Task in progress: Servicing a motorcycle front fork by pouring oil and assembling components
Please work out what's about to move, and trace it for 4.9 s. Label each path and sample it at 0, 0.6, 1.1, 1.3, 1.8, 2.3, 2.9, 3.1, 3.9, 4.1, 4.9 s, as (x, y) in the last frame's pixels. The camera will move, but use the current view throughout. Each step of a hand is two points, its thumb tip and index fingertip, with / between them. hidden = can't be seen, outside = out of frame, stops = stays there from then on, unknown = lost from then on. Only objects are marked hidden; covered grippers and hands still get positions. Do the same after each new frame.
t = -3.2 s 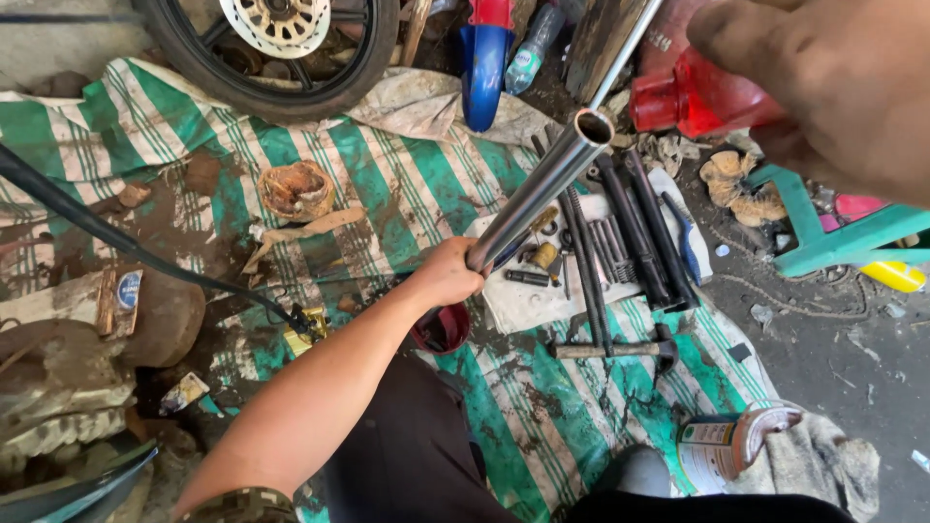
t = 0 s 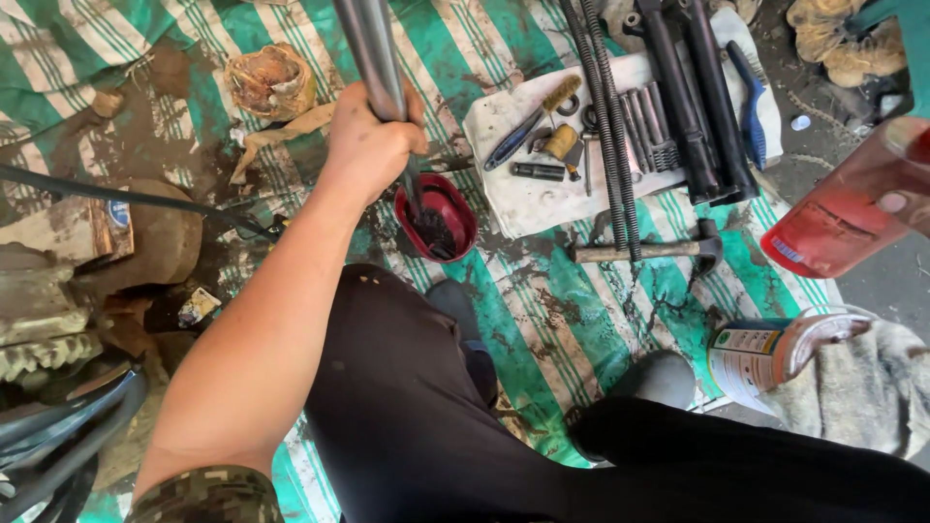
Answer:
chrome fork tube: (384, 87) (366, 80) (363, 145) (346, 178) (341, 193) (408, 145) (412, 124) (402, 124) (398, 121) (395, 128) (521, 91)
red plastic oil bottle: (850, 203) (901, 214) (842, 214) (808, 208) (821, 209) stops
grey sandpaper piece with yellow backing: (574, 154) (574, 154) (574, 154) (574, 154) (574, 154) (574, 154) hidden hidden (576, 158) (581, 153) (918, 204)
small yellow roll: (561, 141) (561, 141) (561, 141) (561, 141) (561, 141) (561, 141) (567, 150) (576, 139) hidden hidden (612, 126)
left hand: (426, 142)/(415, 123) (427, 149)/(414, 118) (395, 176)/(383, 148) (350, 201)/(321, 170) (335, 207)/(310, 186) (390, 99)/(408, 160) (461, 160)/(437, 138) (462, 161)/(438, 141) (463, 153)/(438, 137) (461, 166)/(438, 141) (511, 169)/(523, 144)
right hand: (873, 199)/(857, 188) (918, 217)/outside (844, 211)/(883, 209) (812, 219)/(854, 210) (920, 159)/(879, 188) (850, 140)/(863, 84) (562, 173)/(570, 146) (568, 154)/(576, 131) (578, 177)/(569, 150) (573, 156)/(575, 149) outside/(903, 165)

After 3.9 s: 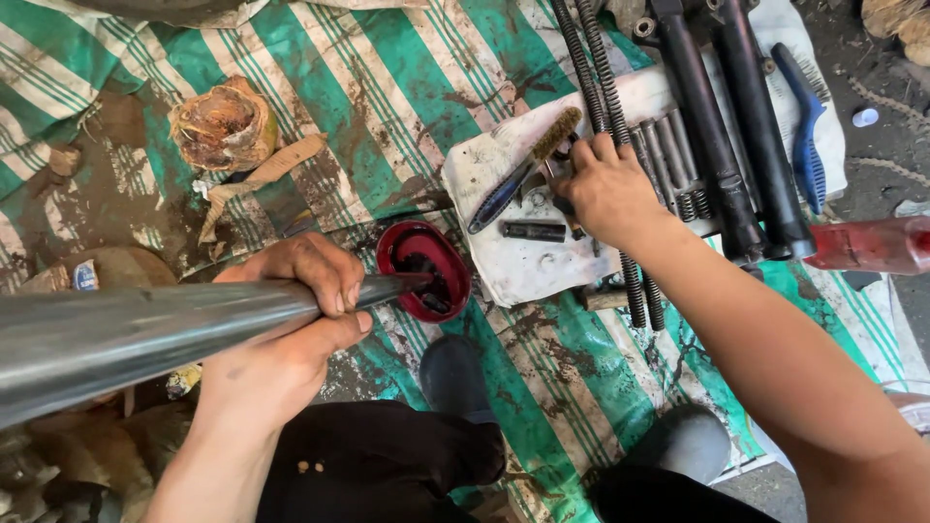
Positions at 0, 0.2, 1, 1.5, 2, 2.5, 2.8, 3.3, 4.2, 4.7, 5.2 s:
chrome fork tube: (269, 307) (272, 306) (447, 222) (528, 304) (516, 279) (511, 359) (523, 434) (502, 114) (480, 150) (480, 153) (442, 141)
grey sandpaper piece with yellow backing: (564, 203) (568, 201) outside outside outside outside outside outside outside outside outside
left hand: (373, 321)/(330, 314) (378, 326)/(334, 314) (449, 313)/(463, 278) (468, 303)/(499, 308) (486, 264)/(501, 263) (493, 281)/(515, 277) (422, 181)/(531, 183) (527, 9)/(506, 22) (474, 18)/(442, 42) (480, 24)/(444, 47) (433, 31)/(406, 51)
right hand: (567, 224)/(555, 191) (559, 203)/(562, 191) outside outside/(899, 509) outside/(868, 473) outside outside outside outside outside outside

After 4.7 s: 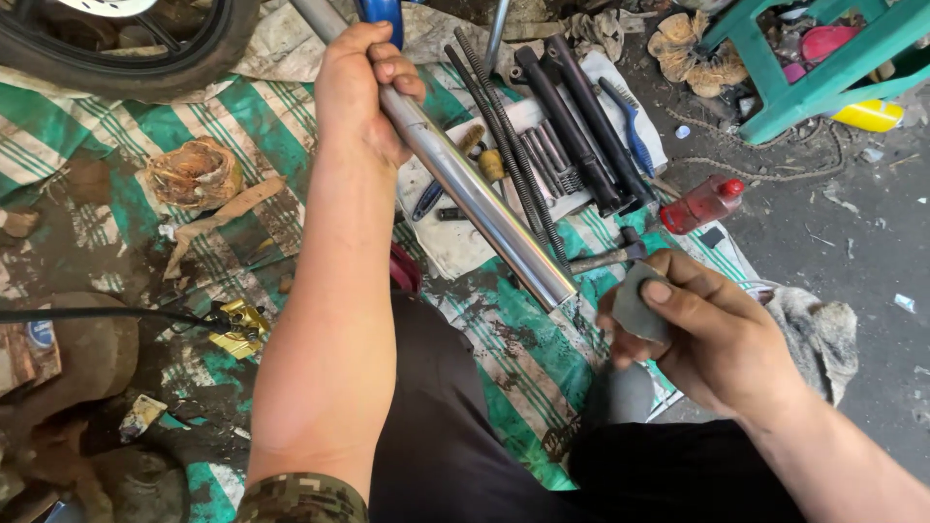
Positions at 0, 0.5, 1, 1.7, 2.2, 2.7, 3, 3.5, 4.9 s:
chrome fork tube: (400, 110) (375, 109) (374, 115) (357, 114) (380, 117) (392, 106) stops
grey sandpaper piece with yellow backing: (641, 302) (616, 298) (618, 319) (626, 342) (614, 391) (571, 348) (579, 310) (576, 289) (615, 263)
left hand: (389, 28)/(369, 42) (362, 38)/(346, 50) (356, 36)/(340, 52) (339, 30)/(319, 58) (348, 19)/(337, 48) (362, 18)/(348, 50) (353, 10)/(340, 50) (340, 14)/(329, 48) (314, 14)/(314, 34)
right hand: (650, 296)/(639, 308) (635, 315)/(615, 309) (615, 330)/(617, 323) (618, 355)/(616, 348) (604, 406)/(627, 399) (575, 383)/(563, 349) (568, 348)/(559, 312) (571, 306)/(565, 282) (598, 269)/(583, 287)

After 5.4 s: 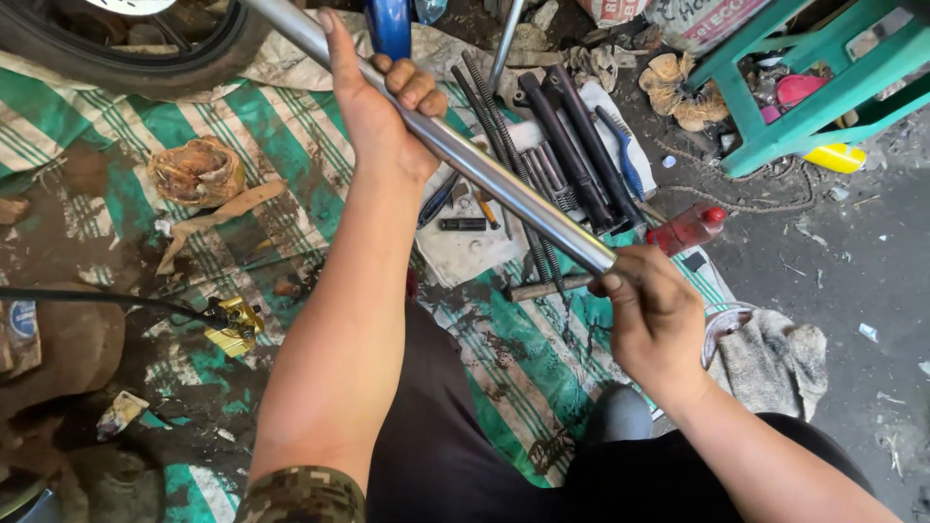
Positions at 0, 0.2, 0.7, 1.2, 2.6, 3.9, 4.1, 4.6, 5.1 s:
chrome fork tube: (418, 122) (409, 121) (411, 122) (425, 125) (382, 124) (398, 118) (406, 122) (416, 127) (383, 124)
grey sandpaper piece with yellow backing: (613, 279) (607, 283) (629, 278) (628, 277) (656, 299) (607, 272) (582, 293) (615, 285) (619, 302)
left hand: (323, 23)/(380, 69) (313, 20)/(373, 59) (330, 19)/(366, 61) (345, 29)/(379, 59) (370, 61)/(356, 77) (365, 43)/(354, 64) (377, 46)/(368, 66) (381, 43)/(365, 52) (324, 42)/(319, 54)
right hand: (609, 272)/(598, 281) (589, 287)/(578, 300) (609, 280)/(593, 309) (608, 275)/(601, 292) (659, 305)/(628, 306) (592, 285)/(580, 293) (601, 294)/(578, 291) (606, 301)/(623, 310) (611, 365)/(572, 314)

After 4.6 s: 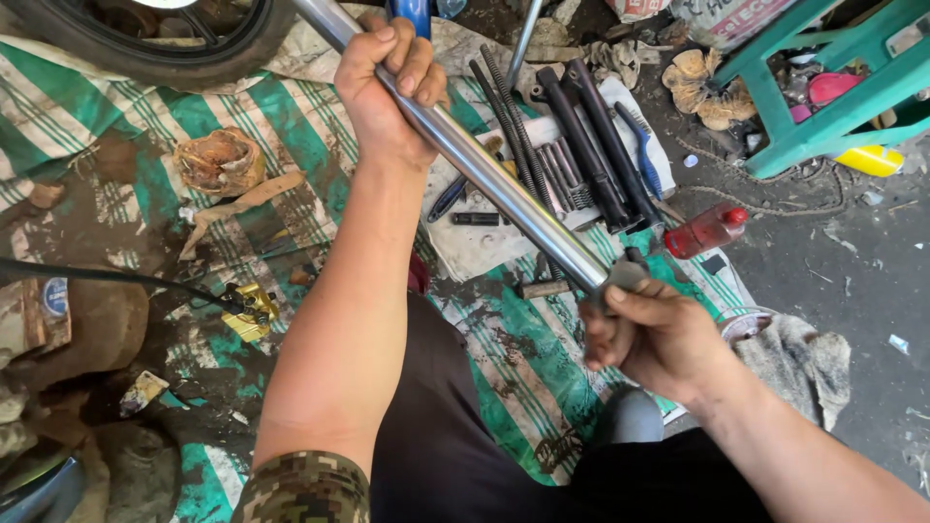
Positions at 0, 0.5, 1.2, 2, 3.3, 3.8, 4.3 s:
chrome fork tube: (427, 119) (395, 116) (395, 113) (407, 113) (415, 115) (423, 120) (426, 120)
grey sandpaper piece with yellow backing: (623, 283) (627, 301) (633, 329) (621, 309) (622, 278) (637, 282) (623, 279)
left hand: (394, 34)/(378, 44) (338, 33)/(333, 45) (349, 30)/(341, 39) (368, 31)/(355, 47) (373, 34)/(362, 54) (387, 40)/(374, 61) (393, 45)/(378, 68)
right hand: (614, 300)/(631, 309) (616, 364)/(577, 311) (633, 347)/(610, 317) (622, 327)/(609, 277) (609, 286)/(600, 306) (617, 288)/(619, 311) (614, 293)/(604, 299)

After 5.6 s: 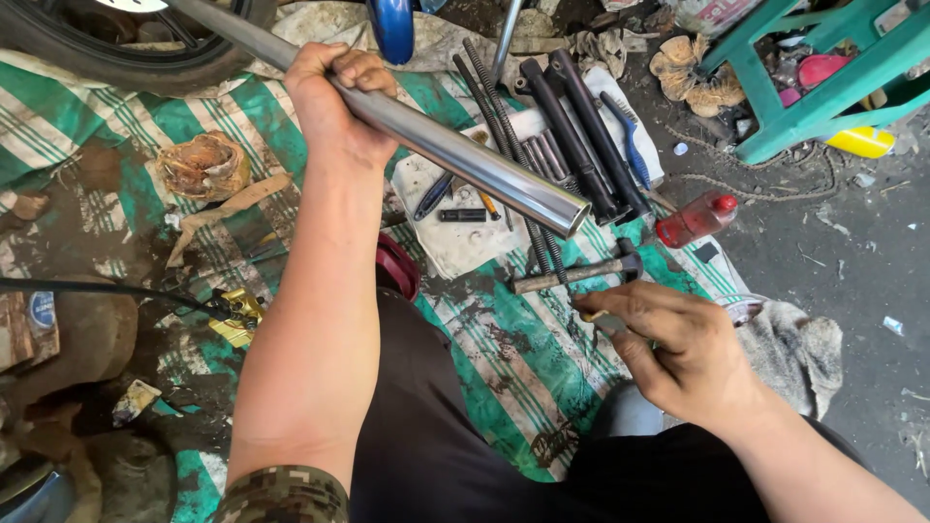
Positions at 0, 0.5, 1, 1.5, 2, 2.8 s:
chrome fork tube: (375, 110) (380, 115) (385, 116) (391, 125) (388, 102) (531, 104)
grey sandpaper piece with yellow backing: (604, 321) (624, 292) (588, 281) (596, 286) (690, 238) (673, 246)
left hand: (345, 48)/(331, 70) (353, 52)/(340, 66) (364, 58)/(348, 67) (371, 66)/(358, 72) (405, 64)/(383, 66) (436, 129)/(449, 97)
right hand: (615, 326)/(582, 303) (637, 295)/(608, 275) (591, 277)/(574, 248) (588, 282)/(568, 284) (690, 256)/(673, 230) (661, 243)/(662, 224)

